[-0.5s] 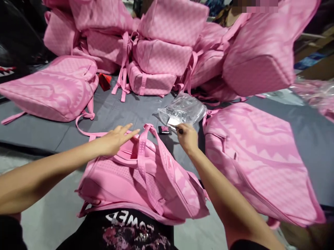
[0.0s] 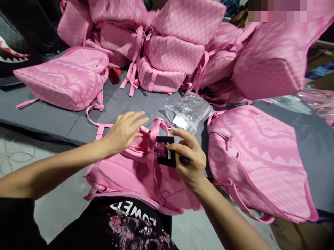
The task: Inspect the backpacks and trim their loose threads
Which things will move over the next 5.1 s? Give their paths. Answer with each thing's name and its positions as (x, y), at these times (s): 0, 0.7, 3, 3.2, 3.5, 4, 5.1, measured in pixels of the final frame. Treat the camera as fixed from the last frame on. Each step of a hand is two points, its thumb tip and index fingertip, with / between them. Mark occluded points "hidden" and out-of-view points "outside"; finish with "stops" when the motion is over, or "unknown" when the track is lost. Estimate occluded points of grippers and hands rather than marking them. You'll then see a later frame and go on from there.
pink camouflage backpack: (141, 170) (137, 170) (52, 49) stops
pink camouflage backpack: (258, 161) (258, 161) (281, 159) (284, 157) (226, 160) (130, 166) (138, 144)
green thread-trimming pen: (184, 160) (163, 149) hidden hidden hidden (178, 185) hidden
black card with pink logo: (165, 151) (143, 141) hidden hidden hidden hidden hidden
left hand: (138, 135)/(148, 122) (122, 150)/(116, 130) unknown
right hand: (173, 147)/(164, 148) (155, 144)/(148, 144) (233, 166)/(241, 160) (251, 166)/(248, 163) unknown

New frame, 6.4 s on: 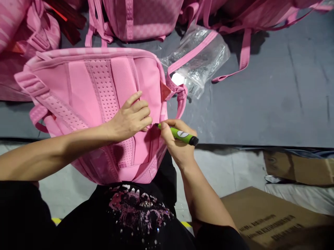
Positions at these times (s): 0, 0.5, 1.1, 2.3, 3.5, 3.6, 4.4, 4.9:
pink camouflage backpack: (99, 115) (97, 109) (100, 109) hidden (145, 163) (143, 160) (137, 154) (138, 151)
green thread-trimming pen: (178, 134) (178, 117) (181, 125) hidden (156, 150) (153, 146) (156, 137) (148, 135)
right hand: (162, 123)/(160, 127) (157, 112)/(160, 122) (165, 116)/(164, 124) unknown

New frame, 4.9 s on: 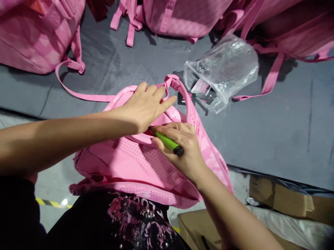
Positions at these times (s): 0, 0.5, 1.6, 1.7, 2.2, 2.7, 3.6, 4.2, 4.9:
pink camouflage backpack: (149, 154) (151, 158) (159, 164) (165, 165) (170, 167) (170, 167) (164, 166) (168, 165) (164, 166)
green thread-trimming pen: (168, 142) (164, 142) (152, 141) (155, 147) (157, 154) (153, 152) (149, 141) (142, 138) (141, 137)
left hand: (152, 121)/(174, 99) (151, 117)/(174, 99) (132, 127)/(163, 85) (129, 122)/(161, 86) (132, 128)/(159, 82) (122, 120)/(154, 87) (117, 117)/(147, 82) (119, 113)/(146, 85) (118, 114)/(146, 86)
right hand: (156, 139)/(155, 133) (154, 135)/(152, 132) (140, 135)/(139, 130) (143, 143)/(141, 139) (145, 150)/(141, 144) (145, 148)/(141, 142) (141, 139)/(138, 129) (131, 134)/(126, 127) (129, 134)/(126, 124)

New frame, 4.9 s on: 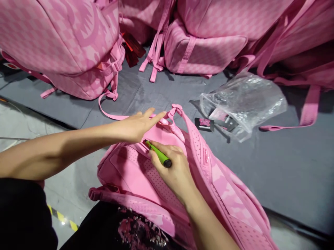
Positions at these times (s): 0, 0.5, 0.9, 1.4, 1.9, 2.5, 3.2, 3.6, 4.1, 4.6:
pink camouflage backpack: (180, 187) (170, 182) (163, 180) (164, 176) (163, 184) (153, 227) (158, 192) (158, 187) (162, 188) (160, 196)
green thread-trimming pen: (159, 154) (153, 151) (222, 134) (258, 128) (235, 129) (229, 173) (161, 142) (153, 145) (155, 142) (149, 141)
black card with pink logo: (204, 124) (204, 124) (204, 124) (218, 116) (225, 116) (185, 152) (151, 142) hidden hidden hidden
left hand: (139, 132)/(165, 113) (138, 130)/(164, 112) (138, 129)/(162, 111) (138, 128)/(161, 111) (142, 130)/(163, 111) (170, 152)/(162, 149) (129, 150)/(125, 131) (131, 149)/(126, 132) (131, 150)/(129, 133) (130, 152)/(128, 136)
right hand: (149, 150)/(146, 141) (144, 148)/(141, 141) (226, 133)/(212, 122) (227, 124)/(224, 123) (239, 127)/(233, 119) (197, 157)/(193, 162) (162, 145)/(153, 143) (155, 147)/(149, 146) (157, 146)/(152, 143) (150, 145)/(142, 140)

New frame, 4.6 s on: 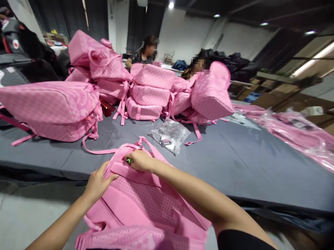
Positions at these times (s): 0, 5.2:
pink camouflage backpack: (60, 132) (104, 141)
green thread-trimming pen: (129, 160) (138, 120)
left hand: (117, 172)/(113, 162) (82, 116)/(81, 119)
right hand: (130, 162)/(124, 162) (132, 113)/(132, 121)

